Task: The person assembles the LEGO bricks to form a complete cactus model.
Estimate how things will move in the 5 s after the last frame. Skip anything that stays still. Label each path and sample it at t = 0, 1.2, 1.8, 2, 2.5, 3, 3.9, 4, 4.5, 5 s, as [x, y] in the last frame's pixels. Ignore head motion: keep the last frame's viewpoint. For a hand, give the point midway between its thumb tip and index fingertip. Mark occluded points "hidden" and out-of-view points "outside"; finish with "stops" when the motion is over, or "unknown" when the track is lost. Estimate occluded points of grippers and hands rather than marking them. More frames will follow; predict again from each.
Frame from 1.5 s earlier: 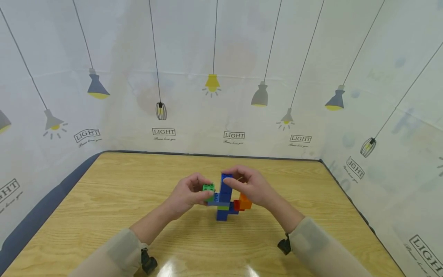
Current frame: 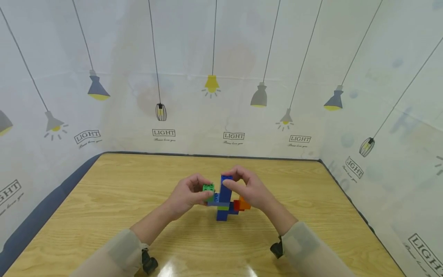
multicolored LEGO cactus model: [224, 202] [224, 203] [224, 202] [224, 202] [225, 197] stops
right hand: [224, 178] [231, 175] [246, 199] [245, 199] [245, 195] [243, 194] [242, 189] stops

